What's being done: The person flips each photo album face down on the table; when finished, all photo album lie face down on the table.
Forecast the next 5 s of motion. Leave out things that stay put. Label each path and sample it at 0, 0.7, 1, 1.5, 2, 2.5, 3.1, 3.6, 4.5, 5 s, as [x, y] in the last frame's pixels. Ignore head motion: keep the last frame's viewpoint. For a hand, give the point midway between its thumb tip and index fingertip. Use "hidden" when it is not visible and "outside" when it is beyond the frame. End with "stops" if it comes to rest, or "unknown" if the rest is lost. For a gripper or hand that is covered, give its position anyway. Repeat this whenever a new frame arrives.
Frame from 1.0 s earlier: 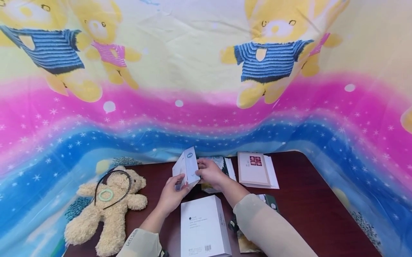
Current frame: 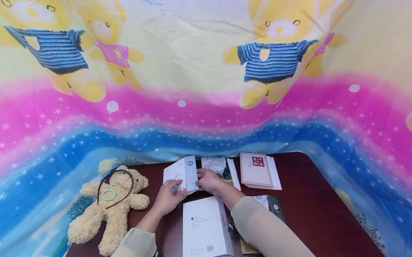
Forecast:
white and light blue photo album: [181, 175] [178, 176] [176, 176] [174, 177] stops
left hand: [186, 187] [182, 188] [180, 188] [181, 188] [188, 184] [196, 183] [203, 182] stops
right hand: [196, 178] [196, 184] [195, 185] [197, 183] [203, 181] [216, 178] [226, 177] [229, 177] [229, 180] [227, 180]

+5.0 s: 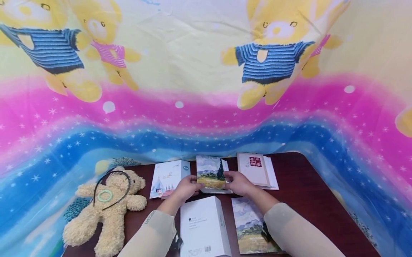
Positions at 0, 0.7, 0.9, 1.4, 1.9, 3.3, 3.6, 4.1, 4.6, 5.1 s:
green photo album with landscape painting cover: [211, 173] [210, 171] [209, 171] [207, 170] [204, 169] [202, 167] [204, 166] [210, 166] [213, 166] [215, 167]
left hand: [203, 182] [203, 179] [202, 178] [202, 176] [203, 173] [206, 171] [209, 172] [214, 171] [216, 171] [217, 175]
right hand: [225, 180] [223, 182] [222, 182] [218, 183] [213, 182] [212, 162] [211, 159] [215, 157] [220, 158] [223, 159]

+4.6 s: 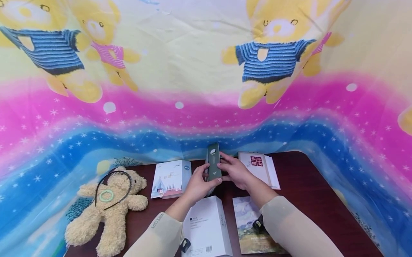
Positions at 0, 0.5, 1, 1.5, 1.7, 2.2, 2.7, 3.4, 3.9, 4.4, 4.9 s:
green photo album with landscape painting cover: [214, 166] [216, 166] [217, 168] [215, 170] [215, 170] [213, 171] [211, 172] stops
left hand: [216, 171] [218, 175] [216, 179] [212, 183] [211, 184] [209, 184] [208, 185] [208, 184] [208, 184] [208, 183] [215, 181]
right hand: [220, 158] [224, 159] [228, 162] [229, 165] [230, 166] [230, 168] [228, 170] [227, 176] [227, 178] [227, 179] [234, 177]

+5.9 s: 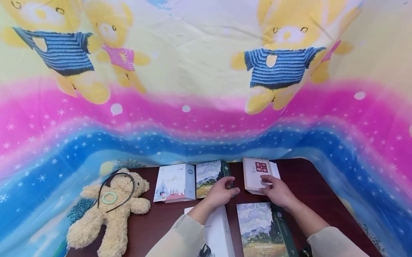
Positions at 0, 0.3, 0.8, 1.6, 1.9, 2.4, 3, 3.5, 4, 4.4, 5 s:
pale pink photo album with red characters: [261, 176] [261, 176] [261, 176] [261, 176] [261, 176] [261, 176] [261, 175] [261, 175] [260, 173] [257, 172] [252, 171]
left hand: [240, 184] [245, 185] [250, 185] [253, 181] [254, 181] [253, 181] [256, 181] [255, 179] [256, 177] [256, 175] [256, 173]
right hand: [263, 185] [269, 184] [278, 184] [279, 182] [279, 182] [278, 181] [277, 183] [274, 184] [271, 184] [267, 184] [262, 184]

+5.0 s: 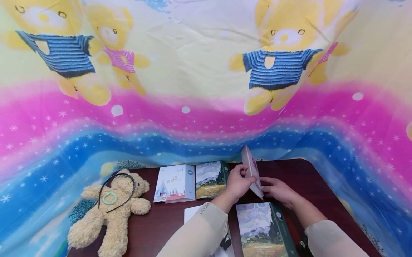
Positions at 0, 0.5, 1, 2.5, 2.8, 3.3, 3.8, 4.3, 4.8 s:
pale pink photo album with red characters: [252, 171] [249, 170] [249, 169] [256, 167] [257, 167] [258, 170] [259, 173] [259, 176] [256, 175]
left hand: [255, 173] [255, 171] [256, 172] [265, 175] [268, 177] [266, 181] [262, 187] [257, 189] [254, 190]
right hand: [262, 184] [259, 183] [256, 183] [263, 159] [266, 160] [271, 163] [276, 167] [278, 173] [276, 173]

